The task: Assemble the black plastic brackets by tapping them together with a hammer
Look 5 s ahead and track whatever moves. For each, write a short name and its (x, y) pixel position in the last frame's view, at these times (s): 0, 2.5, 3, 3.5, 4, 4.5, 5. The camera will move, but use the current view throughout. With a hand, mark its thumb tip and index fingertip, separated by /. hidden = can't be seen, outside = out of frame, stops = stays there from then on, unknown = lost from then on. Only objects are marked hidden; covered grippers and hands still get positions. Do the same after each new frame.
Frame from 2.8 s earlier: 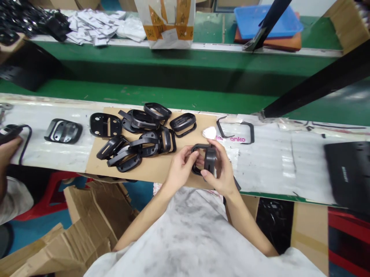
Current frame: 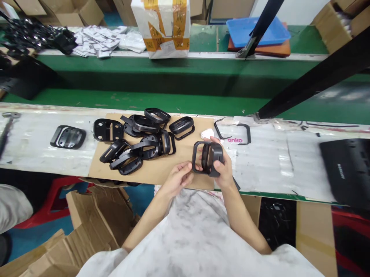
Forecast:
black plastic bracket with handle: (208, 158) (205, 145) (205, 144) (204, 148) (203, 153) (211, 144) (206, 145)
hammer with tape-wrapped head: (209, 136) (215, 169) (231, 160) (237, 155) (224, 143) (229, 135) (223, 143)
left hand: (193, 164)/(195, 171) (193, 147)/(198, 136) (193, 146)/(198, 136) (195, 147)/(200, 136) (194, 155)/(194, 137) (202, 157)/(189, 127) (202, 157)/(189, 129)

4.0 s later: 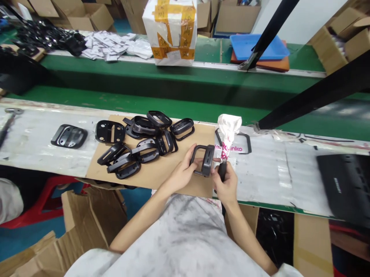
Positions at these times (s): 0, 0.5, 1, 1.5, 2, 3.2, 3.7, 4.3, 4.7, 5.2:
black plastic bracket with handle: (203, 160) (212, 152) (208, 152) (202, 161) (205, 155) (207, 153) (206, 153) (206, 152) (204, 154) (216, 149)
hammer with tape-wrapped head: (225, 152) (231, 144) (225, 152) (221, 167) (218, 178) (232, 174) (222, 177) (221, 177) (233, 171) (239, 145)
left hand: (195, 161)/(195, 143) (204, 164)/(192, 134) (203, 164)/(191, 135) (197, 157)/(195, 155) (193, 155)/(197, 152) (191, 155)/(201, 140) (191, 155)/(200, 140) (191, 154)/(200, 140) (194, 152)/(202, 144) (199, 157)/(207, 153)
right hand: (211, 168)/(212, 161) (210, 166)/(211, 167) (211, 168)/(213, 173) unknown

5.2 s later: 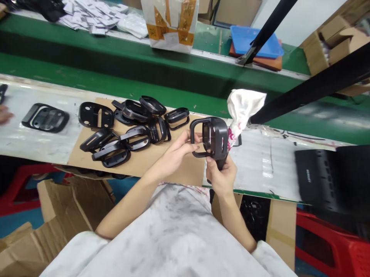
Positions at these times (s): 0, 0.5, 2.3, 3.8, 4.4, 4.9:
black plastic bracket with handle: (211, 138) (203, 144) (200, 142) (199, 144) (202, 136) (202, 139)
hammer with tape-wrapped head: (232, 136) (224, 139) (219, 163) (225, 156) (239, 134) (242, 131)
left hand: (194, 145)/(202, 141) (194, 140)/(193, 127) (187, 143)/(188, 126) (190, 142)/(196, 136) (186, 138)/(194, 143) (189, 145)/(190, 150)
right hand: (206, 156)/(207, 154) (206, 156)/(211, 165) (218, 174)/(213, 174) (212, 168)/(215, 167) (216, 149)/(217, 155) (218, 147)/(216, 152)

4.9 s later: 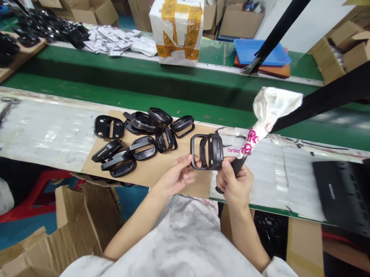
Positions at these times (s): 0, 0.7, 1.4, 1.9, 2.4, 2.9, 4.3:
black plastic bracket with handle: (208, 151) (190, 152) (165, 153) (170, 196) (17, 137) (13, 131) (40, 131)
hammer with tape-wrapped head: (249, 143) (242, 147) (206, 157) (204, 156) (204, 158) (204, 157) (202, 146)
black plastic bracket with handle: (160, 116) (160, 116) (160, 116) (160, 116) (160, 116) (160, 116) (186, 161)
black U-shaped handle cover: (218, 139) (218, 139) (218, 139) (218, 139) (218, 139) (218, 139) (228, 136)
right hand: (224, 159)/(223, 164) (221, 164)/(217, 165) (213, 170)/(211, 161) (210, 168)/(210, 159) (210, 168)/(212, 160) (210, 168)/(212, 161) (227, 145)/(226, 145)

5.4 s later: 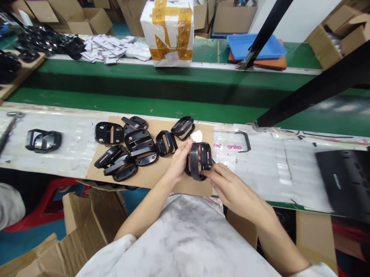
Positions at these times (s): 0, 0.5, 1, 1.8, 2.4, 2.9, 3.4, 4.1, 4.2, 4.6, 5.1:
hammer with tape-wrapped head: (198, 138) (198, 138) (198, 138) (198, 138) (198, 138) (198, 138) (198, 138) (218, 175) (218, 178) (210, 183) (220, 181)
black plastic bracket with handle: (201, 160) (200, 168) (208, 166) (209, 168) (216, 154) (213, 155) (199, 165) (198, 160) (199, 161) (199, 158) (199, 157)
black U-shaped handle cover: (194, 162) (191, 165) (193, 166) (193, 168) (198, 152) (196, 154) (192, 159) stops
left hand: (193, 138)/(198, 149) (196, 144)/(194, 156) (195, 148)/(201, 161) (195, 149)/(195, 161) (196, 162)/(201, 168) (198, 166)/(200, 168) (187, 162)/(183, 168) (184, 161)/(189, 147) stops
right hand: (212, 180)/(197, 175) (213, 183)/(220, 150) (207, 177)/(213, 145) (209, 181)/(210, 148) (220, 163)/(214, 138) (207, 170)/(214, 134) (197, 179)/(204, 151) (225, 186)/(219, 185) (224, 189)/(218, 187) (216, 197)/(213, 188) (221, 198)/(217, 188)

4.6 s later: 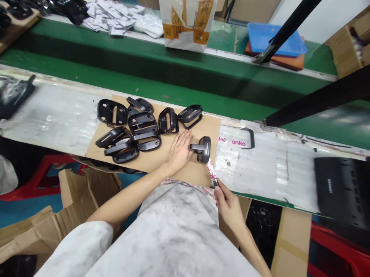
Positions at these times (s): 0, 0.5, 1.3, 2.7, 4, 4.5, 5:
hammer with tape-wrapped head: (212, 174) (222, 173) hidden (230, 163) (217, 174) (228, 172) hidden
black plastic bracket with handle: (203, 149) (204, 148) (203, 148) (207, 149) (208, 148) (205, 148) (223, 141)
black U-shaped handle cover: (196, 147) (197, 147) (196, 145) (201, 144) (201, 144) (201, 141) (205, 140)
left hand: (189, 149)/(194, 136) (189, 149)/(195, 136) (190, 149)/(196, 136) (194, 147)/(201, 136) (193, 148)/(199, 134) (193, 145)/(201, 134) (203, 159)/(218, 140)

